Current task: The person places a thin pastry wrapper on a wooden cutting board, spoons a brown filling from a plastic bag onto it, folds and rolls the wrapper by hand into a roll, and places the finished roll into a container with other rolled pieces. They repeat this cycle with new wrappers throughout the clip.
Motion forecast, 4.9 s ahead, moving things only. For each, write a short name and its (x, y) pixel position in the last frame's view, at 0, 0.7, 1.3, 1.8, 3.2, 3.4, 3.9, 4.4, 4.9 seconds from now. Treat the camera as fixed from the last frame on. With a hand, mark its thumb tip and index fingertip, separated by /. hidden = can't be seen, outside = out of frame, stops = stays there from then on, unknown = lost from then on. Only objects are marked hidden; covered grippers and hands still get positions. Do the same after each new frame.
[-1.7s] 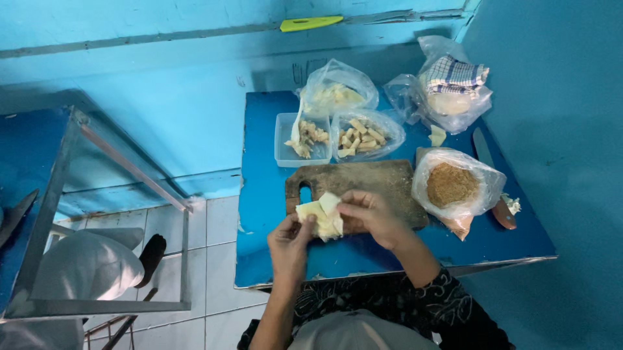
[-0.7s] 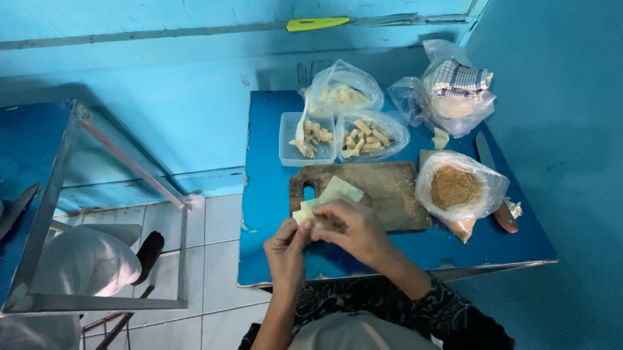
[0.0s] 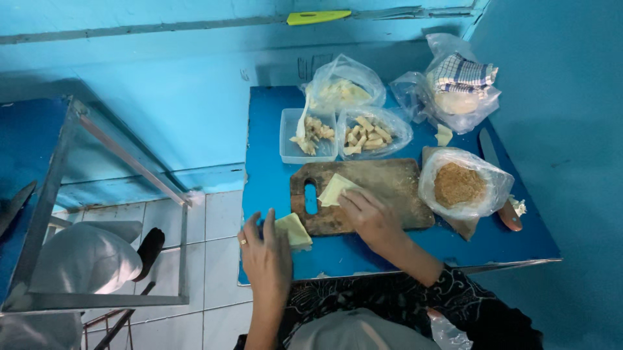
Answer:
stack of pale yellow pastry wrappers: (293, 231) (281, 235) stops
left hand: (281, 232)/(271, 211) (362, 222)/(342, 201) (360, 228)/(341, 203) (361, 231)/(347, 210) (320, 223)/(313, 211) (313, 215)/(303, 206) (322, 209)/(314, 206) (328, 206)/(324, 205) (334, 198)/(334, 191)
right hand: (351, 212)/(343, 199) (336, 145)/(314, 131) (353, 155)/(334, 161) (355, 199)/(338, 171) (433, 200)/(421, 173) (430, 195)/(426, 177) (341, 196)/(344, 189) (362, 196)/(360, 174) (356, 198)/(356, 176)

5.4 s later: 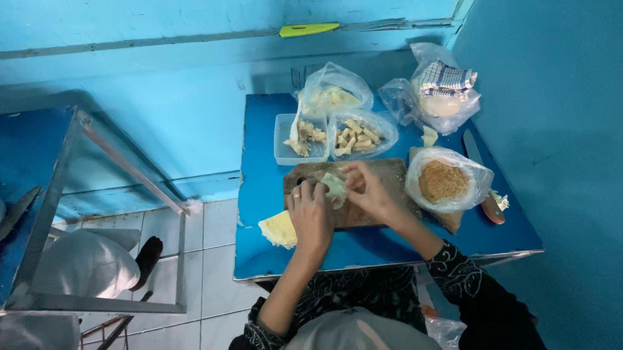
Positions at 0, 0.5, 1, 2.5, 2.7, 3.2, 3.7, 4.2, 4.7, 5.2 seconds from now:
thin pastry wrapper: hidden hidden hidden (334, 193) (334, 193) (334, 193) (334, 193) (339, 188) (360, 178) (327, 206)
thin pastry wrapper: (334, 189) (327, 185) (329, 182) (329, 179) (327, 181) (325, 177) (358, 131) hidden hidden hidden
left hand: (325, 199)/(324, 189) (326, 203)/(324, 198) (321, 201)/(319, 195) (326, 193)/(324, 183) (317, 190)/(318, 180) (318, 202)/(303, 193) (317, 204)/(305, 200) (324, 191)/(319, 188) (340, 179)/(334, 178) (320, 223)/(313, 222)
right hand: (347, 192)/(345, 170) (341, 196)/(339, 185) (334, 193)/(331, 188) (339, 193)/(338, 186) (335, 185)/(335, 178) (329, 180)/(337, 168) (357, 141)/(359, 124) (429, 181)/(425, 171) (425, 191)/(426, 181) (334, 212)/(339, 203)

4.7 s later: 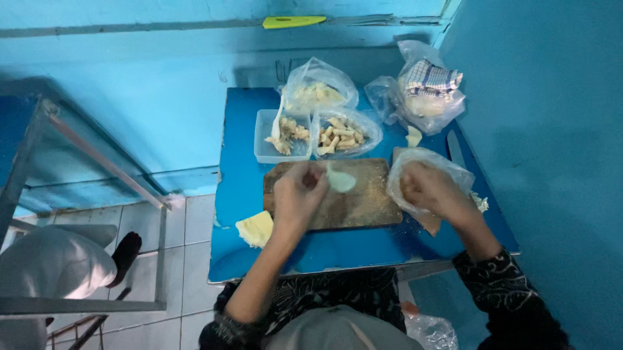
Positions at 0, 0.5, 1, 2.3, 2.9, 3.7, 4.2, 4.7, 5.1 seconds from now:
thin pastry wrapper: (340, 180) (307, 207) (311, 208) (317, 203) (316, 203) (310, 198) stops
left hand: (323, 179)/(317, 177) (302, 223)/(295, 222) (305, 196)/(302, 181) (310, 213)/(307, 208) (300, 223)/(300, 217) (308, 222)/(309, 211) (316, 223)/(307, 218) (303, 214)/(303, 209) (309, 206)/(302, 205)
right hand: (408, 191)/(410, 181) (317, 211)/(322, 203) (333, 207)/(330, 196) (331, 204)/(334, 189) (331, 208)/(334, 189) (323, 208)/(324, 192) (321, 211)/(318, 199) (324, 214)/(323, 206) (317, 203)/(319, 196)

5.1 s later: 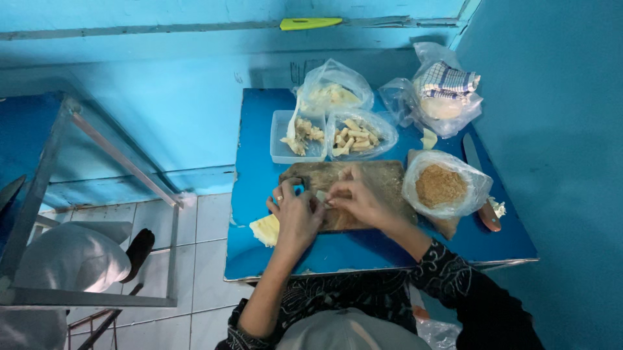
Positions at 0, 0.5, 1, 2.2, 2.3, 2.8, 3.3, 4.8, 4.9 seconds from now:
stack of pale yellow pastry wrappers: (266, 230) (266, 230) (266, 230) (281, 235) (299, 223) (319, 210) (326, 209) (300, 218) (307, 217)
left hand: (321, 207)/(315, 206) (315, 208)/(314, 206) (265, 208)/(248, 189) (276, 237)/(262, 202) (280, 232)/(254, 193) (297, 213)/(289, 193) (303, 202)/(323, 198) (294, 228)/(299, 214) (302, 229)/(305, 215)
right hand: (329, 204)/(331, 197) (330, 207)/(333, 199) (316, 178)/(326, 171) (283, 231)/(277, 204) (304, 223)/(302, 198) (330, 208)/(329, 186) (338, 204)/(332, 181) (334, 216)/(333, 199) (321, 233)/(322, 216)

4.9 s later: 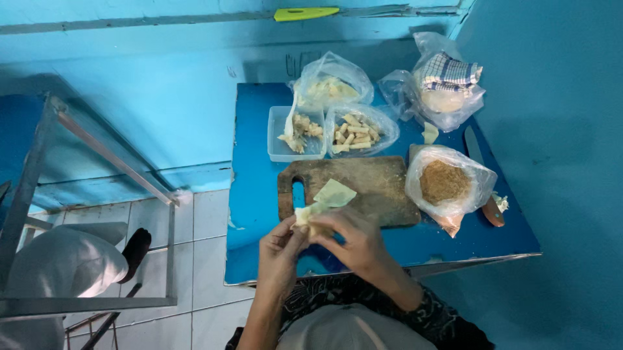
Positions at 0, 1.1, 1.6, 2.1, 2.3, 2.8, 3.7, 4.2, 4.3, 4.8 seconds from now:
stack of pale yellow pastry wrappers: (309, 218) (285, 232) (271, 240) stops
left hand: (302, 228)/(306, 214) (274, 237)/(264, 217) (342, 225)/(332, 207) (367, 229)/(344, 200) (369, 231)/(344, 203) (365, 236)/(341, 204) (318, 220)/(313, 213) (310, 214)/(304, 208) (311, 213)/(306, 209) (317, 213)/(315, 211)
right hand: (322, 232)/(323, 216) (346, 201)/(348, 184) (365, 173)/(349, 148) (319, 136)/(313, 134) (314, 139)/(315, 139) (349, 210)/(331, 182) (422, 198)/(427, 163) (425, 189)/(440, 173) (432, 181)/(448, 162) (336, 217)/(328, 200)

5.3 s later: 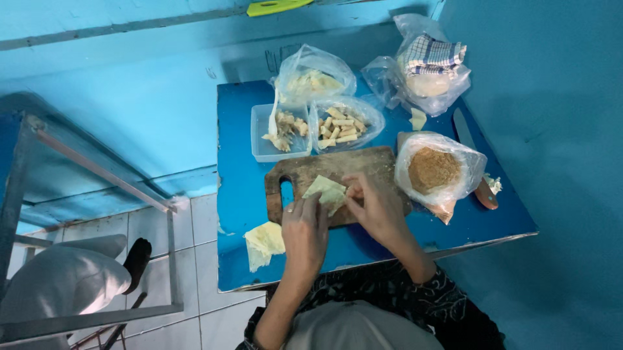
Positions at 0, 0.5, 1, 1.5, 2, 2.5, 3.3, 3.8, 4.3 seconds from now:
thin pastry wrapper: (327, 192) (328, 193) (326, 191) (324, 184) (322, 183) (323, 180) (323, 177) (324, 177) (339, 113)
left hand: (322, 206)/(319, 199) (321, 207)/(320, 191) (320, 217)/(322, 205) (320, 197)/(315, 190) (314, 203)/(316, 195) (318, 191)/(315, 180) (316, 187)/(314, 179) (313, 195)/(300, 187) (313, 192)/(308, 181)
right hand: (345, 198)/(346, 177) (345, 198)/(348, 174) (340, 198)/(343, 174) (331, 194)/(329, 178) (332, 198)/(333, 192) (330, 192)/(331, 185) (333, 188)/(330, 178) (316, 168)/(327, 148) (338, 120)/(344, 107)

